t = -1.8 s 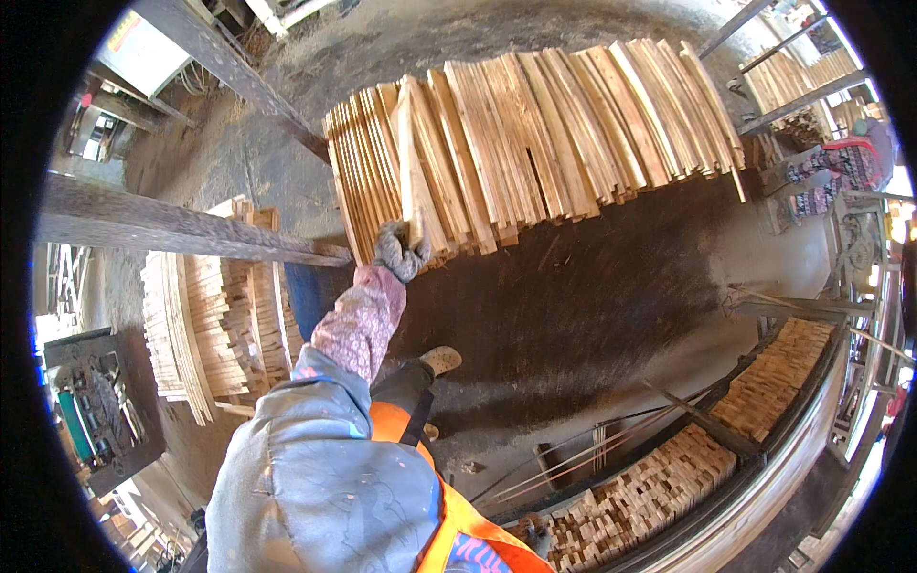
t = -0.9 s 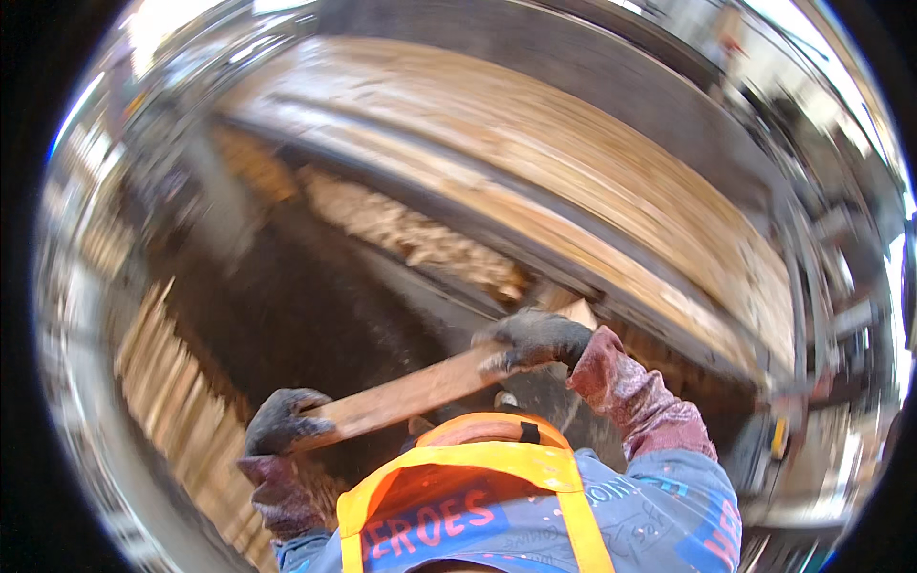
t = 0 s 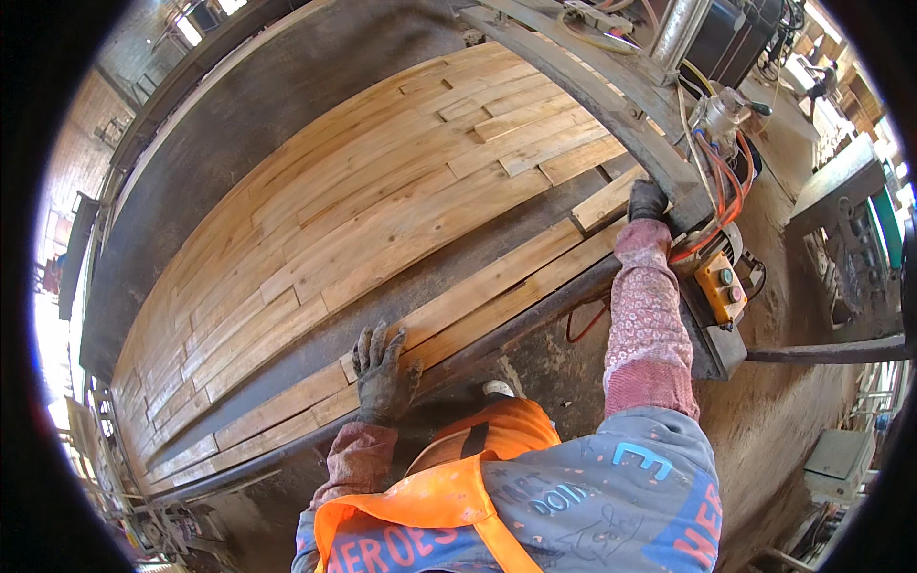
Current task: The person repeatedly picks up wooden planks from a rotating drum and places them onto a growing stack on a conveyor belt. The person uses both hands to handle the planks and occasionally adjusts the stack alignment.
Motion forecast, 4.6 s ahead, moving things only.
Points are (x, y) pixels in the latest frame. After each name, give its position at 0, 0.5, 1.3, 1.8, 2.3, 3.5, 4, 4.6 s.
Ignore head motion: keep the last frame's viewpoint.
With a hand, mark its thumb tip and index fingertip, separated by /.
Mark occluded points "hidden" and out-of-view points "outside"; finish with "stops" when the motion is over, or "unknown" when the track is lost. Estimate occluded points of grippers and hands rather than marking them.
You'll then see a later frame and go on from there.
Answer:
left hand: (417, 365)/(402, 336) (416, 364)/(400, 334) (394, 407)/(356, 401) (519, 561)/(512, 572) outside/(657, 570) (644, 540)/(651, 537) outside outside
right hand: (629, 192)/(638, 190) (606, 188)/(616, 180) (391, 312)/(375, 308) (467, 483)/(463, 476) (467, 517)/(467, 513) (439, 512)/(435, 507) (440, 510)/(443, 506) (510, 572)/(503, 570)

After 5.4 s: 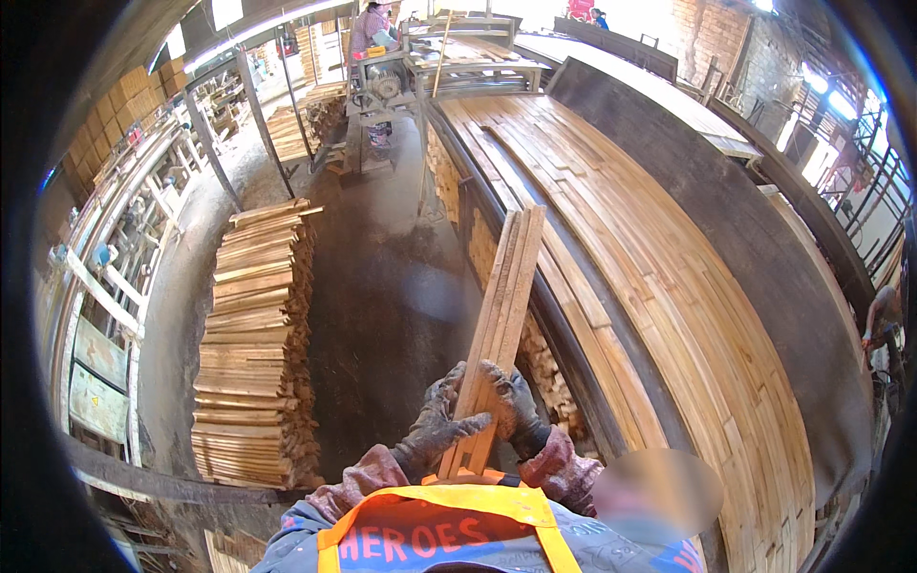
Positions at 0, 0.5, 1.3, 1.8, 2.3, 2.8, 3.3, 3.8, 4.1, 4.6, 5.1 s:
narrow wooden plank: (512, 329) (447, 193) (505, 127) (495, 131) (535, 146) (556, 223) (578, 243) stops
narrow wooden plank: (506, 329) (433, 180) (508, 113) (495, 118) (532, 138) (565, 226) (690, 297) (660, 402) (661, 387) (669, 386) (669, 386)
narrow wooden plank: (493, 329) (427, 182) (448, 118) (438, 118) (476, 109) (505, 128) (572, 167) (594, 183) (598, 187) (654, 270) (677, 500)
narrow wooden plank: (483, 329) (419, 182) (445, 118) (433, 119) (472, 109) (501, 127) (569, 164) (591, 180) (595, 182) (653, 261) (697, 397)
left hand: (484, 420)/(466, 370) (433, 261)/(427, 229) (452, 157)/(441, 146) (442, 146)/(433, 145) (478, 136)/(479, 134) (512, 149)/(505, 142) (559, 201)/(563, 190) (576, 214)/(583, 202) (577, 214)/(588, 206) (599, 277)/(621, 293) (659, 391)/(655, 413)
right hand: (488, 369)/(475, 363) (432, 229)/(430, 226) (509, 156)/(518, 156) (511, 158)/(521, 155) (532, 177)/(553, 179) (570, 261)/(591, 256) (673, 303)/(670, 306) (650, 378)/(643, 387) (649, 367)/(643, 379) (635, 294)/(640, 309) (664, 511)/(666, 513)

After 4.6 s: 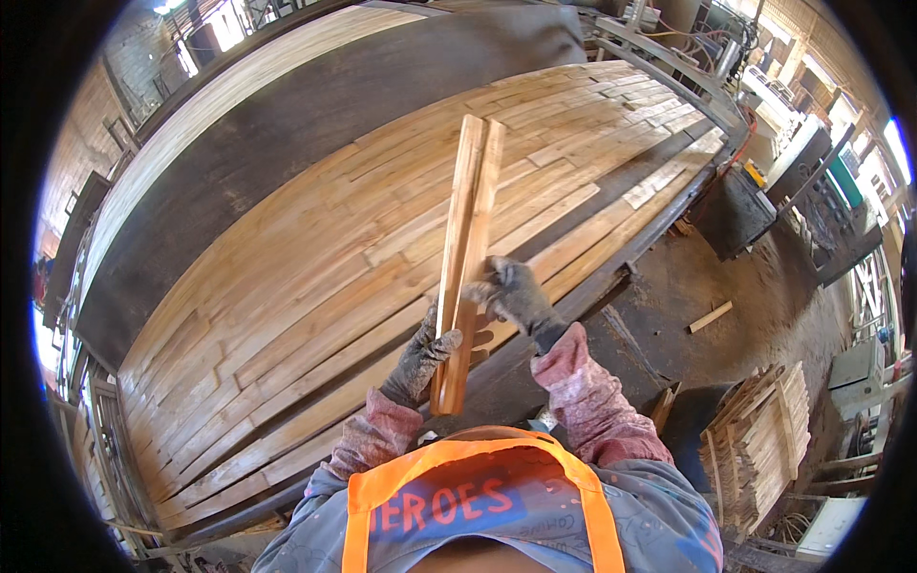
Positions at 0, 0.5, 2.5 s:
narrow wooden plank: (474, 258) (660, 223) hidden
narrow wooden plank: (454, 258) (592, 214) hidden
left hand: (457, 338)/(457, 301) (589, 247)/(591, 248) (623, 183)/(614, 166)
right hand: (470, 283)/(477, 274) (664, 227)/(661, 223) (672, 152)/(674, 150)

